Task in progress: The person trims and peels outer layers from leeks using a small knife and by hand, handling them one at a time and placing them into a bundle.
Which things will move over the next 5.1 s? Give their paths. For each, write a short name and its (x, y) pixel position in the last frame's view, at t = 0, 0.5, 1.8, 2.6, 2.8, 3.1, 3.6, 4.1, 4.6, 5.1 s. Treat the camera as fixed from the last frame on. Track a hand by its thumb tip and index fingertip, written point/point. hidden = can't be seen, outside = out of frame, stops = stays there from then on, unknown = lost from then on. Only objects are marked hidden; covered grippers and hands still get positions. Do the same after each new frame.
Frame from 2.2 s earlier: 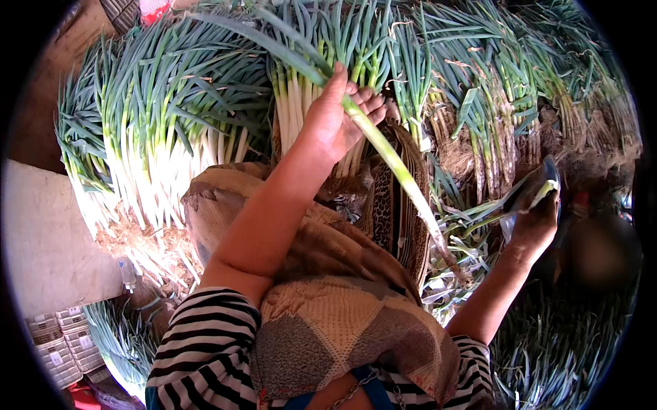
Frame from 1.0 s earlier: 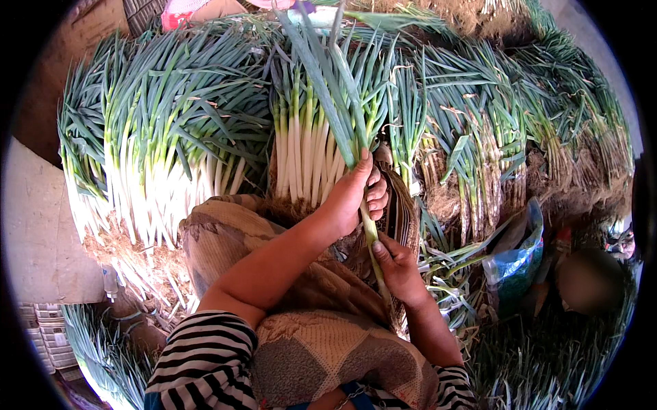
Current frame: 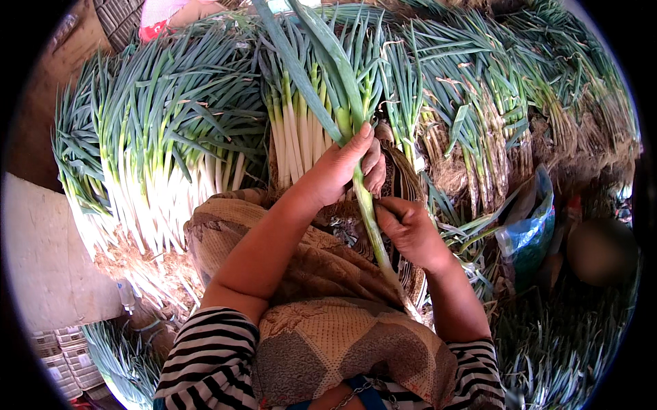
thick leek with long white stalk: (359, 184) (355, 194) (359, 157) (308, 142) (322, 153) (314, 180) (310, 195) (305, 179) (333, 180) (272, 125)
left hand: (362, 120)/(362, 167) (339, 114)/(346, 141) (324, 91)/(339, 113) (225, 79)/(241, 102) (254, 67)/(264, 105) (235, 68)/(250, 116) (227, 100)/(253, 133) (236, 91)/(243, 123) (280, 93)/(279, 118) (208, 62)/(214, 82)
right hand: (375, 213)/(371, 212) (407, 194)/(399, 192) (379, 199)/(391, 155) (542, 253)/(537, 253) (454, 245)/(478, 214) (363, 245)/(363, 219) (355, 207)/(332, 201) (465, 245)/(457, 266) (493, 301)/(485, 314) (486, 332)/(491, 329)

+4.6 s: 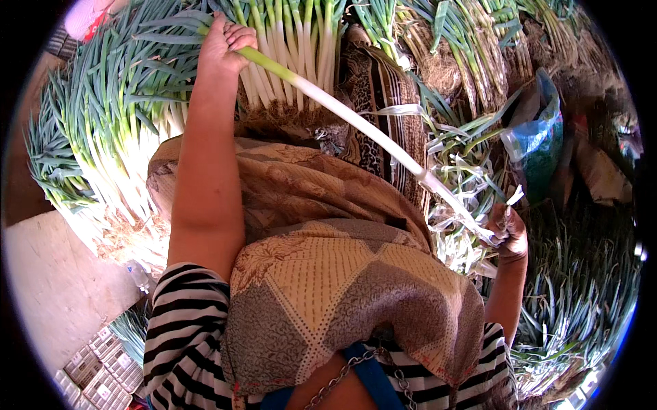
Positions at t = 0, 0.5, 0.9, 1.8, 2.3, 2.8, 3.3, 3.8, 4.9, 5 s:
thick leek with long white stalk: (287, 75) (225, 49) (183, 58) (271, 30) (284, 38) hidden hidden hidden hidden hidden
thin leek with bent leaf: hidden hidden hidden hidden hidden (428, 49) (430, 29) outside (489, 55) (480, 77)
left hand: (221, 13)/(224, 35) (144, 16)/(152, 29) (126, 8)/(125, 27) outside (283, 15)/(272, 4) (284, 43)/(278, 26) (315, 36)/(305, 30) (451, 84)/(447, 75) (351, 74)/(348, 76) (332, 75)/(328, 78)
right hand: (511, 208)/(503, 225) (504, 249)/(509, 245) (380, 180)/(379, 161) (418, 161)/(417, 154) (388, 93)/(402, 90) (425, 68)/(422, 76) (437, 57)/(428, 58) (465, 3)/(456, 0) (487, 69)/(486, 71) (477, 89)/(486, 89)

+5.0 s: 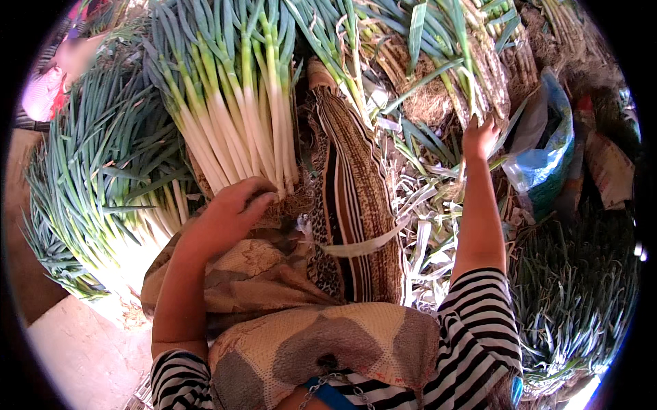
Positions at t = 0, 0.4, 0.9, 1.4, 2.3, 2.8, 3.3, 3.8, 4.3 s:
leek with forked green leaves: hidden (353, 103) (401, 93) (445, 144) (469, 200) (429, 217) (261, 125) (276, 198) (290, 231)
left hand: (270, 198)/(270, 192) (264, 196)/(265, 193) (275, 194)/(275, 189) (368, 100)/(367, 102) (465, 242)/(469, 211) (437, 235)/(438, 221) (116, 125)/(169, 101) (129, 217)/(203, 230) (150, 267)/(245, 286)
right hand: (471, 115)/(481, 113) (368, 139)/(371, 123) (423, 139)/(415, 140) (455, 225)/(451, 218) (425, 242)/(461, 214) (421, 243)/(441, 246) (484, 267)/(495, 255) (339, 298)/(338, 266) (353, 312)/(358, 295)

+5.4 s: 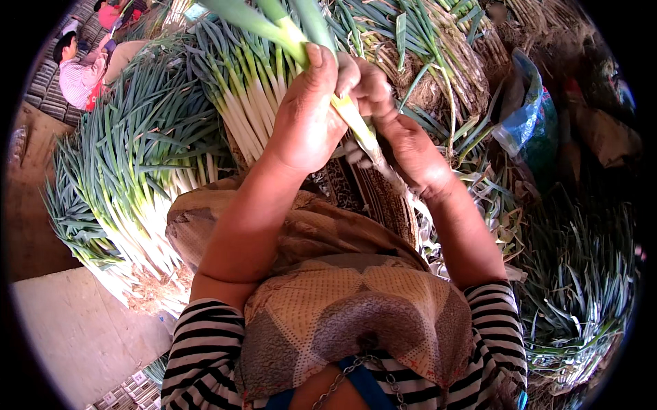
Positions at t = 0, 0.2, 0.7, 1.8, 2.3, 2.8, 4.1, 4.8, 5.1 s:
leek with forked green leaves: (344, 108) (317, 99) (249, 109) (251, 101) hidden hidden hidden hidden hidden
leek with wilted outer leaf: hidden hidden hidden hidden (377, 106) (408, 119) (346, 83) (317, 143) (336, 136)
left hand: (292, 42)/(337, 94) (217, 28)/(262, 60) (162, 70)/(181, 82) (233, 65)/(225, 74) (238, 98)/(236, 84) (262, 101)/(261, 95) (308, 45)/(323, 58) (299, 55)/(298, 97) (333, 46)/(337, 92)
right hand: (378, 111)/(358, 121) (435, 103)/(428, 113) (515, 190)/(508, 194) (422, 185)/(419, 178) (392, 147)/(391, 141) (405, 101)/(400, 106) (494, 190)/(504, 177) (343, 141)/(326, 177) (338, 176)/(329, 198)

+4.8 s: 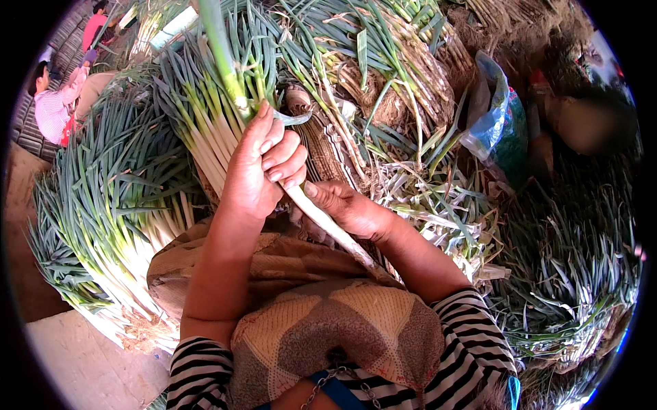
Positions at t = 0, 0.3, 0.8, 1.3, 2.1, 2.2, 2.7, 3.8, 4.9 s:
leek with wilted outer leaf: (285, 182) (304, 175) (276, 120) (243, 105) (319, 130) (317, 130) (372, 137) (177, 90) hidden
left hand: (258, 103)/(260, 150) (290, 93)/(298, 144) (235, 77)/(254, 90) (197, 75)/(215, 84) (303, 95)/(323, 114) (297, 93)/(320, 112) (332, 96)/(351, 112) (115, 22)/(129, 24) (250, 112)/(240, 111)
right hand: (310, 185)/(297, 220) (308, 218)/(302, 239) (405, 170)/(391, 177) (487, 214)/(505, 192) (353, 172)/(347, 188) (356, 170)/(346, 185) (394, 183)/(385, 195) (386, 185)/(384, 174) (366, 141)/(373, 144)

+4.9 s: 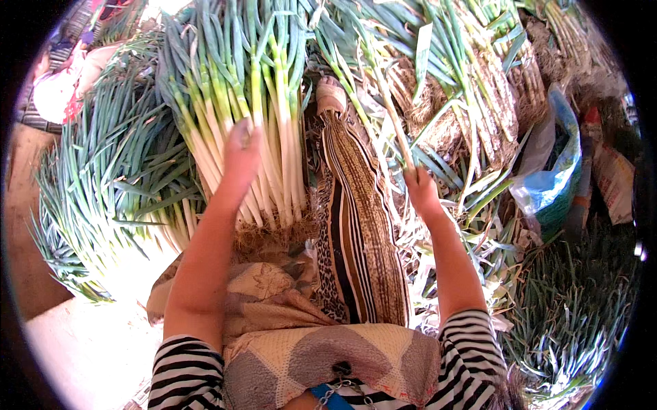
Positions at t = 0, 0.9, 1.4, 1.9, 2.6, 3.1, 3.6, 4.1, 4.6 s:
leek with long leaves and dry skin: (390, 108) (458, 246) (415, 256) (328, 132) (335, 239) (355, 277) (436, 314) (354, 225) (220, 97)
left hand: (259, 127)/(246, 119) (479, 267)/(483, 213) (426, 282)/(451, 275) (231, 131)/(291, 147) (280, 196)/(337, 200) (316, 233)/(353, 302) (503, 326)/(478, 319) (328, 160)/(350, 188) (157, 48)/(180, 50)
right hand: (405, 172)/(412, 175) (438, 279)/(451, 268) (419, 270)/(428, 284) (490, 263)/(493, 267) (371, 301)/(373, 264) (370, 297)/(360, 309) (393, 313)/(380, 319) (408, 308)/(399, 287) (443, 362)/(442, 358)

